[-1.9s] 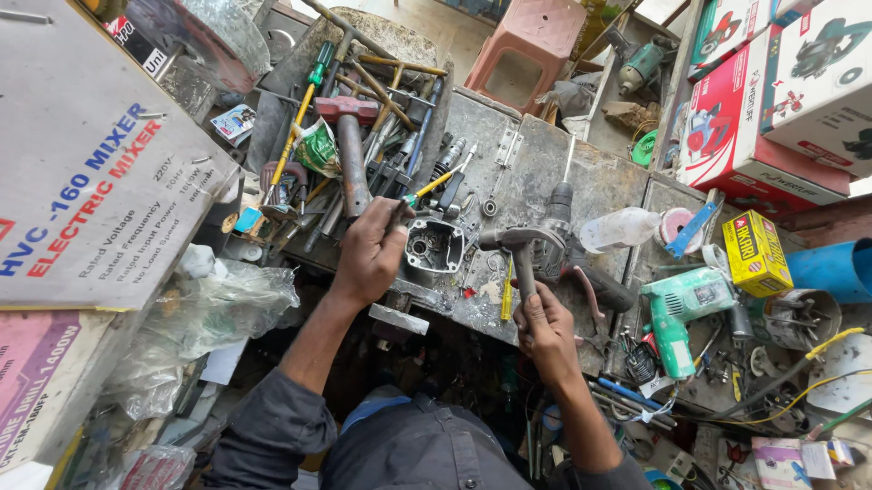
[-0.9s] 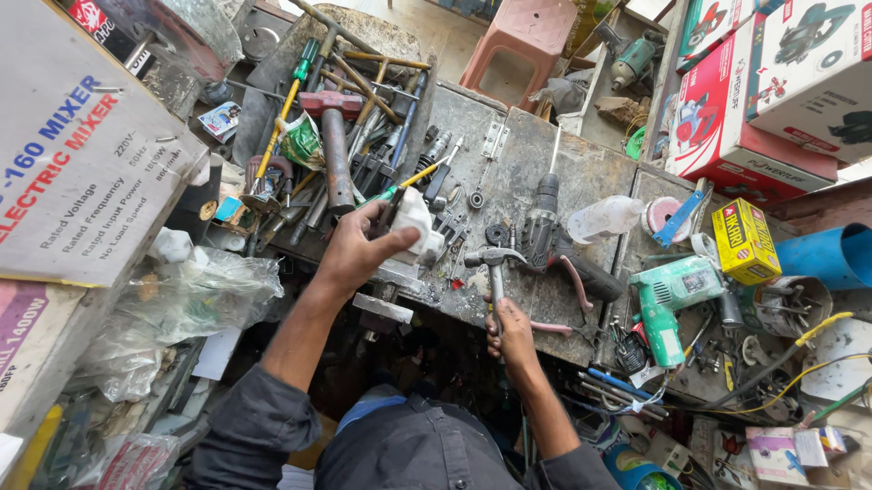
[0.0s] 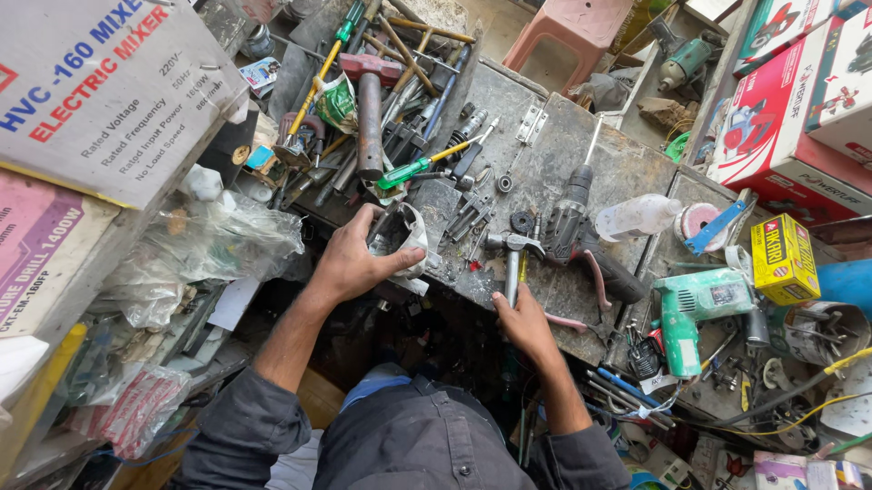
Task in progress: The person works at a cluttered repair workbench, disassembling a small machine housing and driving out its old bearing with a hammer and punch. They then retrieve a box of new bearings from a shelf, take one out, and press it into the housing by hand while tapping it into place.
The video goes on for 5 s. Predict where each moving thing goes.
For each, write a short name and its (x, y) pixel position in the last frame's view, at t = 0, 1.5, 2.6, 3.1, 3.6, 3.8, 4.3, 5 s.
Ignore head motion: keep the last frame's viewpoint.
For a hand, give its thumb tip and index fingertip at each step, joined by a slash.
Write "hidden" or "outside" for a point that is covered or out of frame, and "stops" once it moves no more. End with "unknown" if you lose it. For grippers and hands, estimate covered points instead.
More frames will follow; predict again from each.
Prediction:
silver gear housing: (401, 238) (390, 251) (395, 245) (392, 243) (392, 242) (389, 240) (384, 232) (411, 235)
small yellow screwdriver: (522, 269) (529, 274) (533, 282) (410, 323) (381, 312) hidden hidden hidden
left hand: (420, 255)/(392, 221) (405, 274)/(383, 232) (410, 268)/(389, 229) (416, 265)/(392, 218) (416, 267)/(390, 213) (410, 266)/(389, 205) (401, 234)/(396, 212) (431, 266)/(390, 202)
right hand: (493, 290)/(504, 292) (517, 289)/(528, 277) (537, 289)/(535, 290) (421, 332)/(426, 337) (388, 312)/(399, 321) (383, 302)/(396, 314) (351, 268)/(327, 277) (348, 277)/(328, 347)

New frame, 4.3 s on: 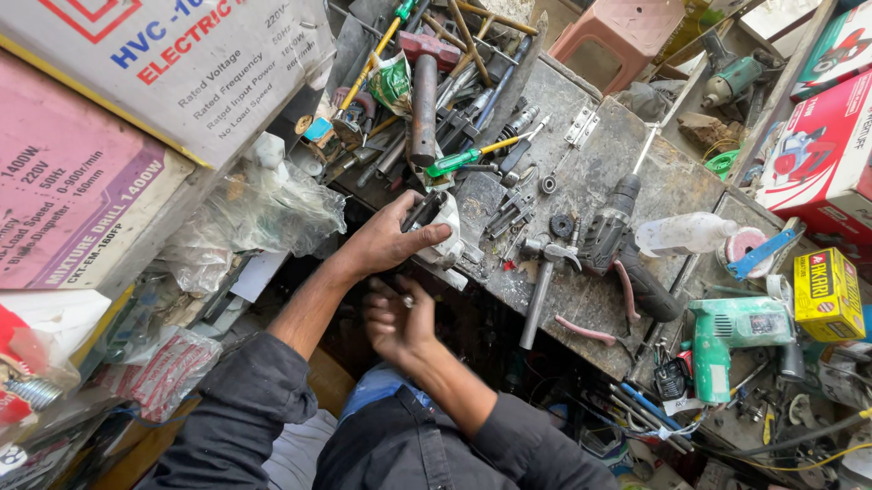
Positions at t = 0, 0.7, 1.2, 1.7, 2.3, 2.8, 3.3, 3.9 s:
silver gear housing: (435, 225) (459, 231) (458, 235) (464, 249) (472, 257) (460, 260) (460, 252) (462, 247)
left hand: (455, 229)/(445, 205) (477, 265)/(438, 194) (476, 270)/(440, 193) (486, 274)/(438, 221) (489, 282)/(448, 230) (475, 290)/(436, 223) (477, 284)/(431, 221) (480, 276)/(430, 206)
right hand: (393, 257)/(369, 265) (391, 267)/(365, 336) (388, 293)/(396, 290) (342, 262)/(322, 253) (396, 298)/(371, 303) (374, 274)/(377, 258) (389, 279)/(350, 319) (407, 320)/(427, 334)

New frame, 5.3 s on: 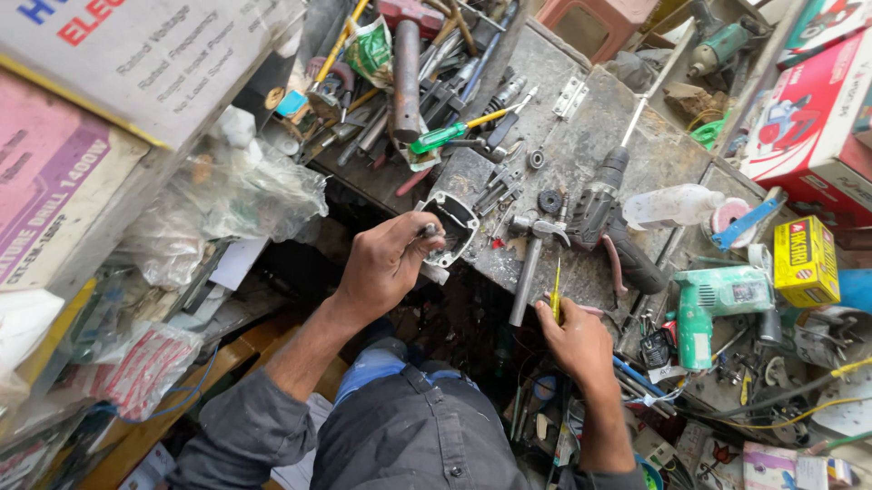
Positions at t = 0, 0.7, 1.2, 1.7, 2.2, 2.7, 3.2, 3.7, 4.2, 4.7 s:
claw hammer: (533, 255) (533, 255) (533, 255) (539, 248) (583, 264) (543, 248) (504, 266) (513, 255) (600, 295) (505, 252)
steel punch: (425, 231) (444, 243) (443, 245) (448, 248) (453, 243) (454, 236) (452, 242) stops
small yellow screwdriver: (556, 297) (552, 267) stops
left hand: (441, 237)/(435, 228) (442, 247)/(446, 232) (437, 247)/(452, 230) (436, 250)/(454, 233) (445, 246)/(452, 232) (437, 241)/(453, 226) (428, 246)/(457, 233) (426, 248)/(453, 234) (435, 247)/(450, 237) (435, 246)/(448, 233)
right hand: (540, 307)/(556, 315) (539, 267)/(561, 271) (540, 265)/(559, 258) (531, 261)/(548, 258) (593, 287)/(564, 280) (542, 275)/(551, 250) (526, 289)/(526, 261) (546, 289)/(548, 257) (572, 289)/(574, 269) (527, 286)/(534, 256)

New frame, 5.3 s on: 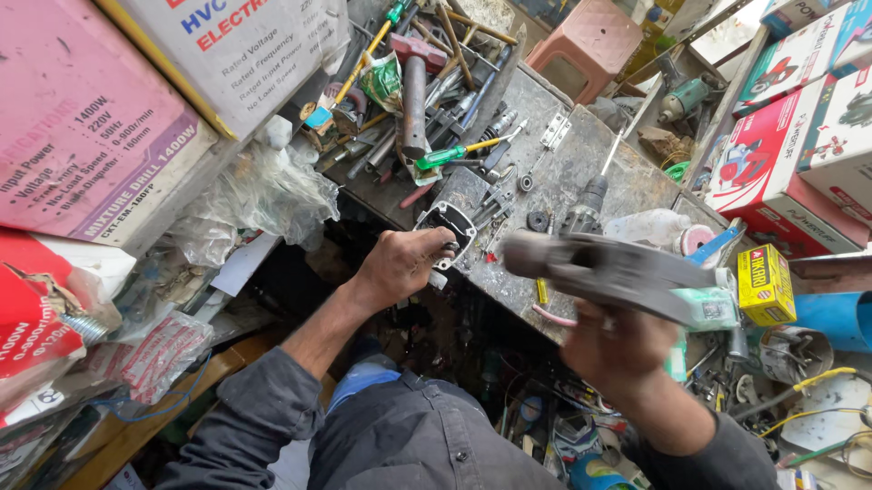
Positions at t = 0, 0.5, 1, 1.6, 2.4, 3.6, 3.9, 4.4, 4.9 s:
claw hammer: (606, 279) (518, 237) (610, 296) (593, 254) (575, 261) (484, 245) (660, 234) (565, 272) (530, 267)
steel punch: (450, 248) (447, 248) (447, 245) (434, 226) (443, 231) (444, 218) (444, 214) hidden hidden
left hand: (444, 253)/(451, 239) (437, 252)/(449, 236) (444, 252)/(451, 235) (430, 235)/(437, 225) (438, 244)/(448, 228) (440, 250)/(451, 241) (439, 224)/(446, 214) (456, 244)/(415, 210) (460, 263)/(430, 218)
right hand: (573, 273)/(584, 248) (537, 276)/(544, 247) (569, 280)/(576, 261) (584, 277)/(597, 256) (565, 265)/(574, 249) (533, 270)/(537, 233) (639, 252)/(649, 227) (562, 290)/(575, 267) (536, 283)/(548, 267)

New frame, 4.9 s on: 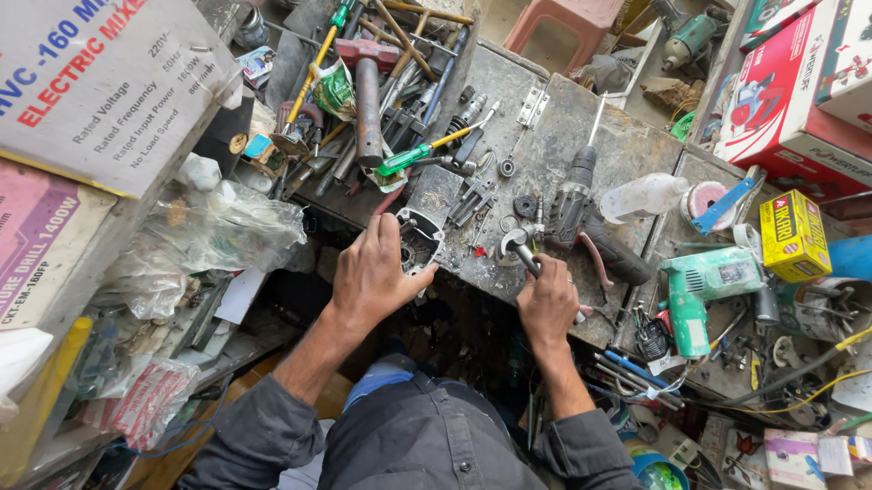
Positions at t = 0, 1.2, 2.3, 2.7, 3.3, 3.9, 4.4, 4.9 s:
claw hammer: (525, 255) hidden (532, 271) stops
silver gear housing: (416, 242) (439, 217) (446, 192) stops
steel punch: hidden (394, 275) (349, 202) (397, 189) hidden hidden hidden hidden
ball bearing: hidden hidden (395, 246) (448, 258) (525, 276) (556, 253) (542, 251) (538, 258)
left hand: (436, 267)/(395, 226) (414, 170)/(458, 216) (358, 187)/(378, 198) (399, 196)/(411, 205) (508, 284)/(510, 271) (500, 217)/(507, 190) (540, 270)/(545, 234) (545, 289)/(541, 243)
right hand: (530, 272)/(540, 254) (433, 251)/(445, 187) (471, 233)/(480, 225) (412, 248)/(422, 234) (534, 280)/(539, 264) (556, 254)/(559, 237) (538, 256)/(549, 231) (550, 268)/(545, 232)

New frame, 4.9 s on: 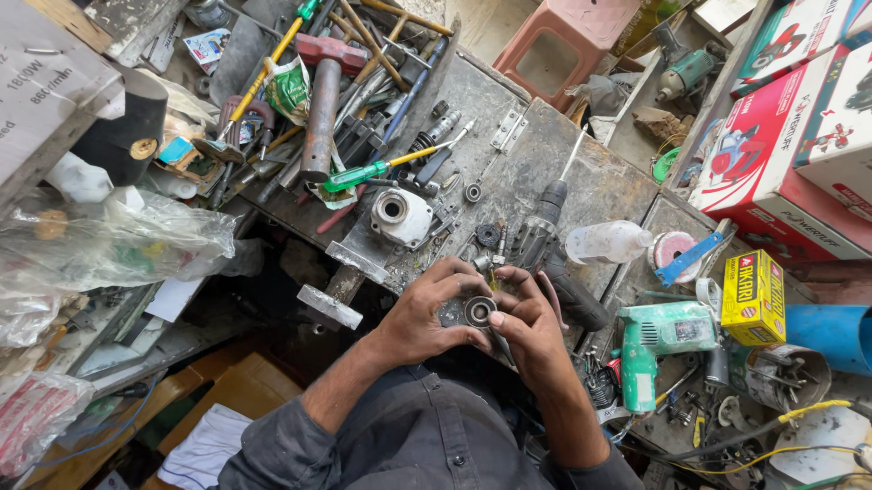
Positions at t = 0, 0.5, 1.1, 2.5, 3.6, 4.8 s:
ball bearing: (480, 310) (484, 332) (490, 331) (493, 344) stops
left hand: (485, 342)/(487, 293) (495, 373)/(484, 305) (498, 356)/(499, 303) (508, 380)/(494, 321) (514, 398)/(499, 332) (512, 388)/(496, 328)
right hand: (496, 317)/(498, 274) (514, 338)/(501, 288) (491, 333)/(510, 286) (522, 345)/(524, 305) stops

